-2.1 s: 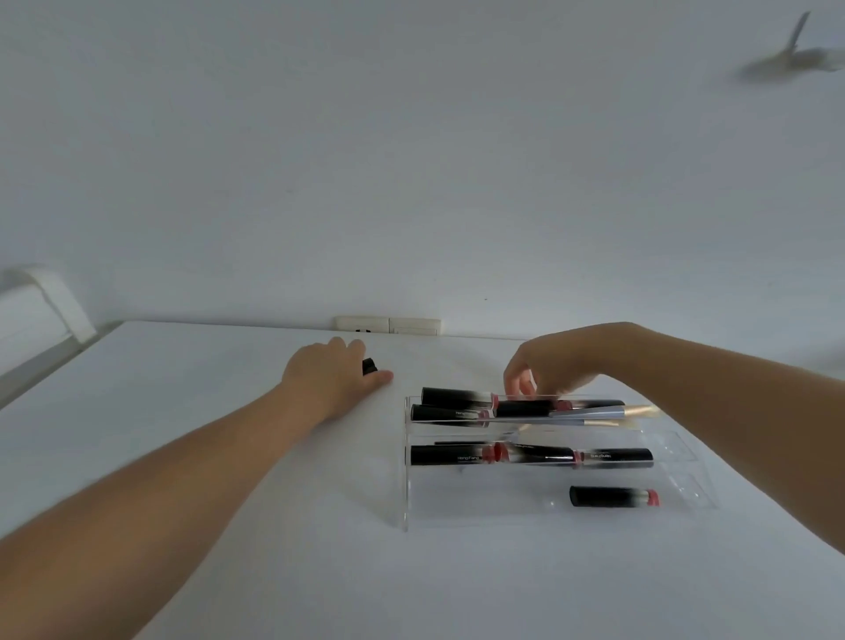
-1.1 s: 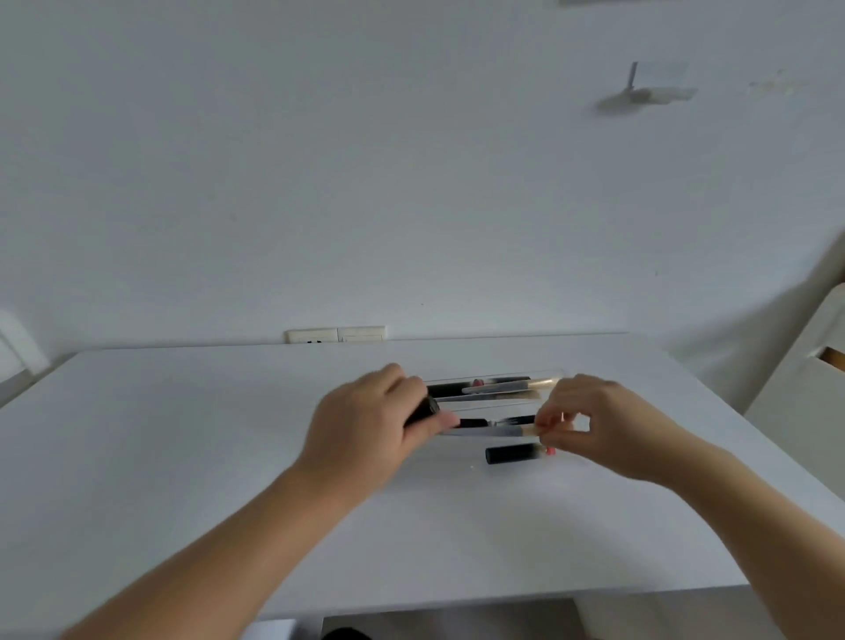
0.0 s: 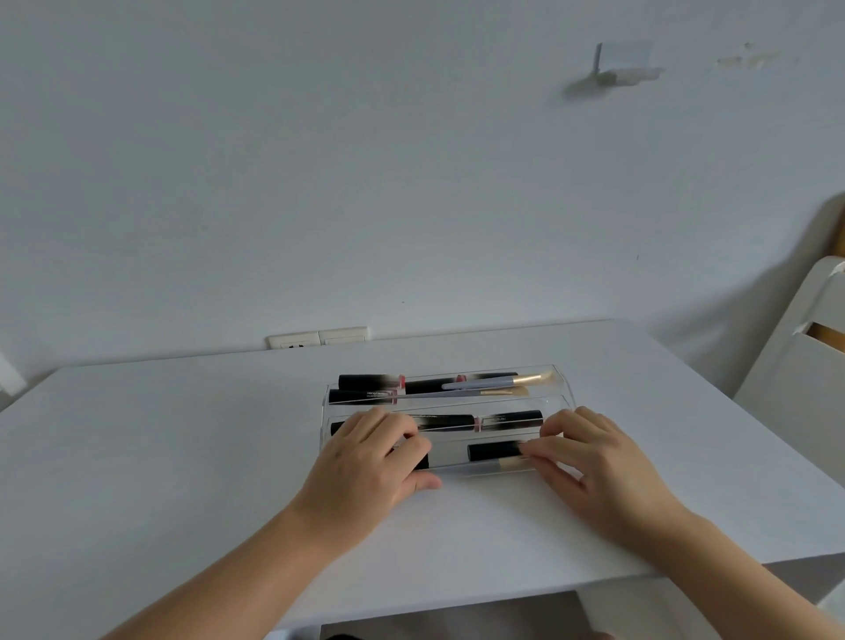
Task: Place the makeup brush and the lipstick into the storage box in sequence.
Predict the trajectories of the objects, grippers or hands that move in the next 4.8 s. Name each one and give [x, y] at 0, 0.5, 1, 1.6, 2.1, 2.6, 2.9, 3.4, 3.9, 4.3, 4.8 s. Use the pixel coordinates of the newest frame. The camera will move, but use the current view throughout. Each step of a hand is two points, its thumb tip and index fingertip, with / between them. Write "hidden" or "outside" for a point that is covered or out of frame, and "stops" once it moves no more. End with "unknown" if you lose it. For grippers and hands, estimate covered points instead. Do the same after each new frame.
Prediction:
bunch of black lipsticks: [417, 461] [403, 460] [379, 458] stops
black lipstick with pink end: [371, 383] [371, 383] [371, 380] [356, 356] [337, 349] [345, 360] [338, 360] [342, 366] [333, 372] stops
black lipstick with pink end: [362, 396] [362, 396] [362, 396] [362, 396] [359, 392] [365, 397] [367, 391] [373, 359] [346, 368] stops
left hand: [436, 465]/[407, 448] [427, 456]/[404, 412] [382, 382]/[390, 366] [361, 355]/[372, 340] [336, 353]/[345, 313] [344, 364]/[353, 326] [343, 365]/[343, 326] [352, 379]/[347, 340] [346, 382]/[346, 361] [334, 387]/[345, 356] [346, 389]/[347, 362]
right hand: [536, 455]/[524, 450] [537, 451]/[526, 447] [462, 367]/[454, 353] [394, 373]/[393, 379] [377, 389]/[383, 387] [384, 387]/[390, 394] [387, 378]/[396, 381] [384, 341]/[373, 328] [354, 359]/[340, 349] [352, 359]/[341, 346] [350, 376]/[342, 341]

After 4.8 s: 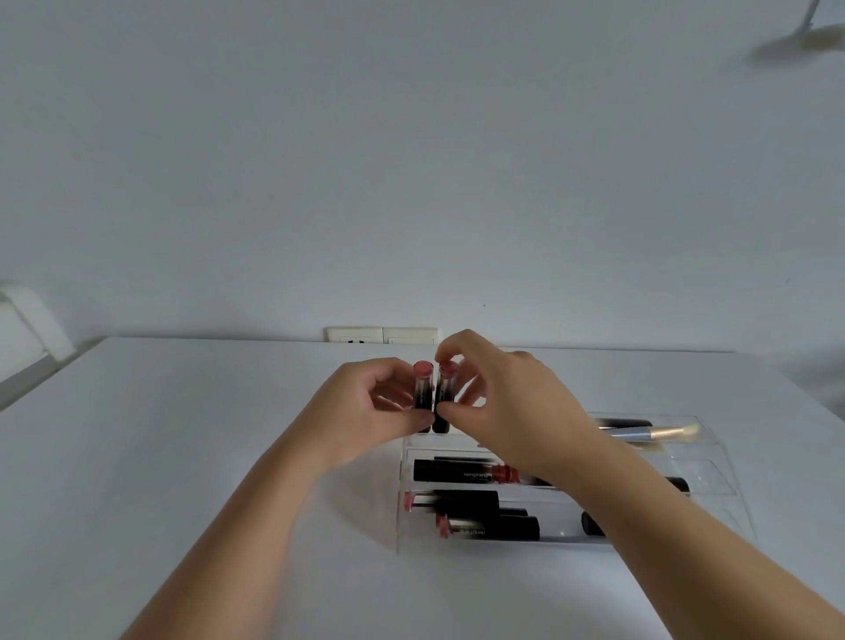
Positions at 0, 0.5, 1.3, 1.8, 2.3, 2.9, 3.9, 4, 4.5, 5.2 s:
left hand: [435, 420]/[436, 383] [434, 423]/[435, 390] [434, 420]/[433, 393] [440, 422]/[436, 391] [436, 418]/[432, 391] [432, 418]/[431, 394] [433, 420]/[430, 395] [433, 422]/[431, 393] [441, 427]/[440, 401] [442, 430]/[444, 408]
right hand: [440, 403]/[435, 358] [452, 405]/[425, 342] [453, 409]/[426, 353] [442, 413]/[423, 346] [442, 415]/[424, 349] [448, 412]/[423, 344] [446, 413]/[421, 341] [443, 415]/[421, 339] [531, 392]/[523, 387] [512, 433]/[488, 423]

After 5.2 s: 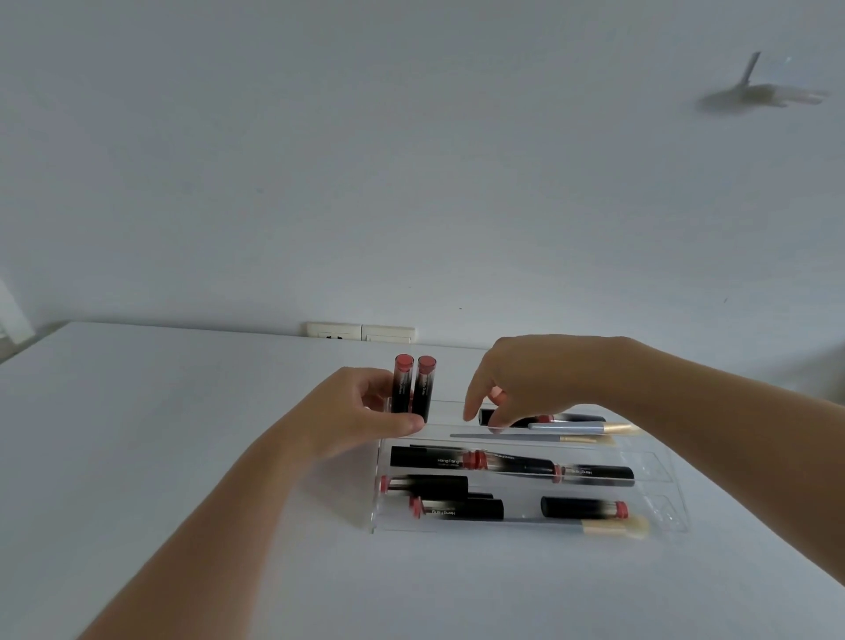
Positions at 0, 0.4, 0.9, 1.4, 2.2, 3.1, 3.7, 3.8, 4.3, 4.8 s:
black lipstick with pink end: [514, 420] [514, 413] [514, 387] [537, 405] [502, 354] [448, 391] stops
right hand: [484, 425]/[461, 416] [483, 411]/[474, 409] [516, 367]/[502, 357] [555, 406]/[533, 401] [490, 384]/[496, 362] [434, 419]/[441, 397] [438, 415]/[439, 392] [441, 410]/[439, 392] [439, 406]/[434, 397] [438, 408]/[435, 400]

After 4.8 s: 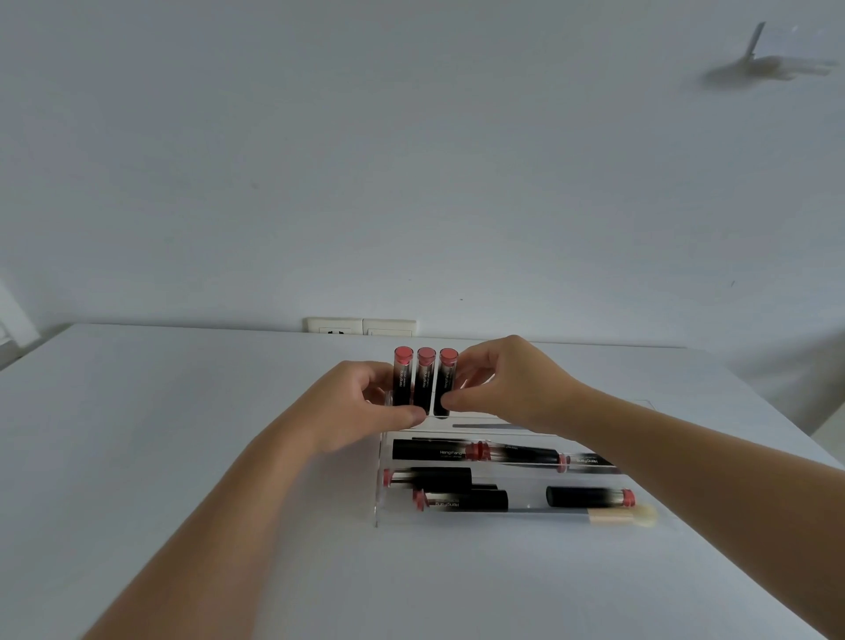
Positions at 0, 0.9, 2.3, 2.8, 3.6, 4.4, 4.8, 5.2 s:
black lipstick with pink end: hidden hidden hidden hidden [588, 408] [607, 391] [632, 397] [586, 367]
right hand: [439, 399]/[436, 391] [440, 399]/[436, 390] [438, 398]/[437, 390] [455, 400]/[449, 376] [549, 408]/[523, 409] [598, 393]/[584, 392] [627, 393]/[602, 391] [580, 347]/[566, 326]

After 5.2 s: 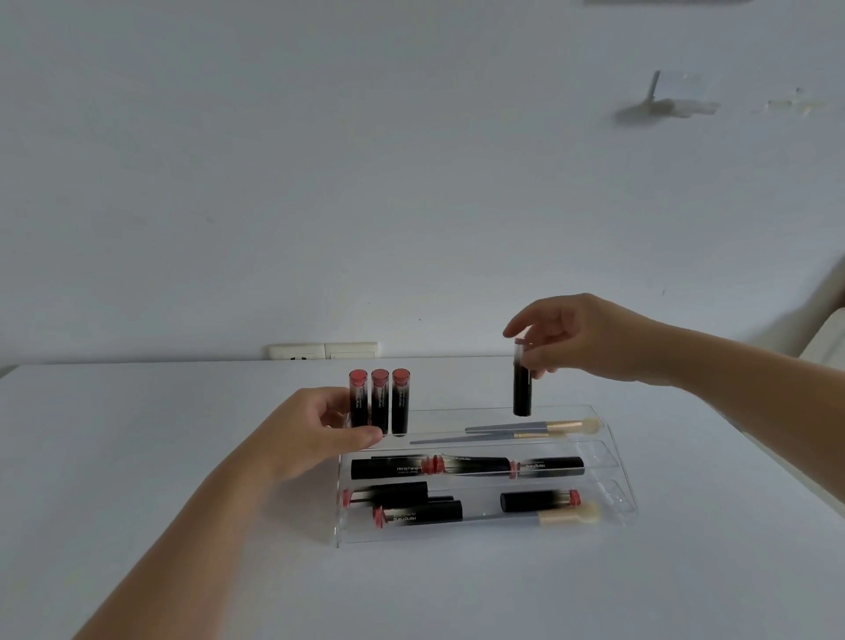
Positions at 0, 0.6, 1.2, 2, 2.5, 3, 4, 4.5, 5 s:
black lipstick with pink end: [523, 379] [456, 394] [443, 402] [430, 402] [426, 401] stops
right hand: [520, 360]/[507, 341] [443, 373]/[449, 370] [450, 410]/[439, 392] [423, 424]/[431, 407] [416, 426]/[433, 413] [410, 425]/[422, 415] [411, 424]/[411, 415] stops

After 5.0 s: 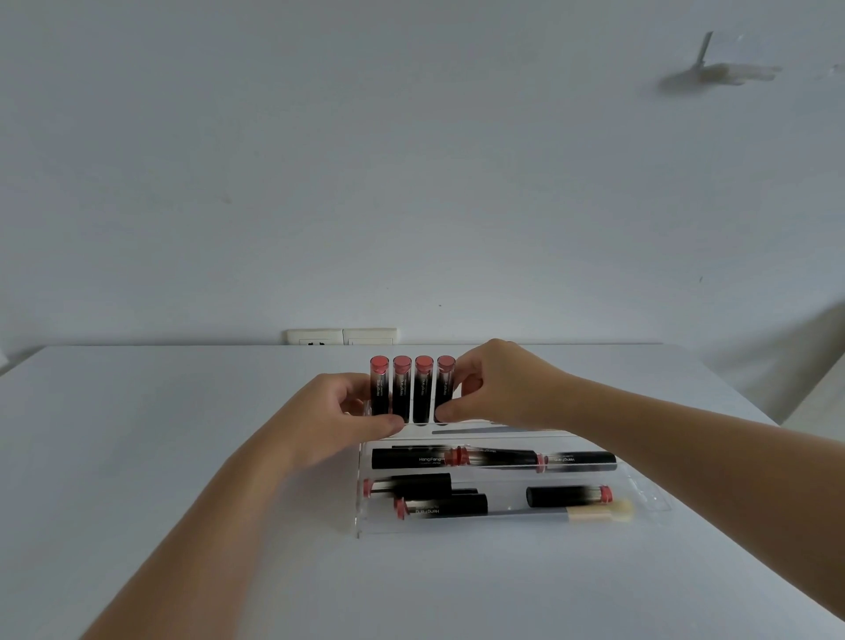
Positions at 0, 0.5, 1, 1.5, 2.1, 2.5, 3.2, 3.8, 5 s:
lavender makeup brush with gold ferrule: [564, 419] [564, 419] [543, 421] [546, 417] [566, 397] [570, 437] [578, 461] stops
thin lavender makeup brush: [495, 430] [495, 430] [495, 430] [495, 430] [495, 430] [495, 430] [495, 430] [552, 428] [566, 417]
right hand: [433, 413]/[432, 404] [477, 385]/[482, 376] [547, 422]/[547, 419] [547, 430]/[558, 420] [562, 414]/[568, 403] [575, 453]/[582, 440] [555, 415]/[553, 412] [534, 416]/[537, 417] [538, 400]/[552, 393]

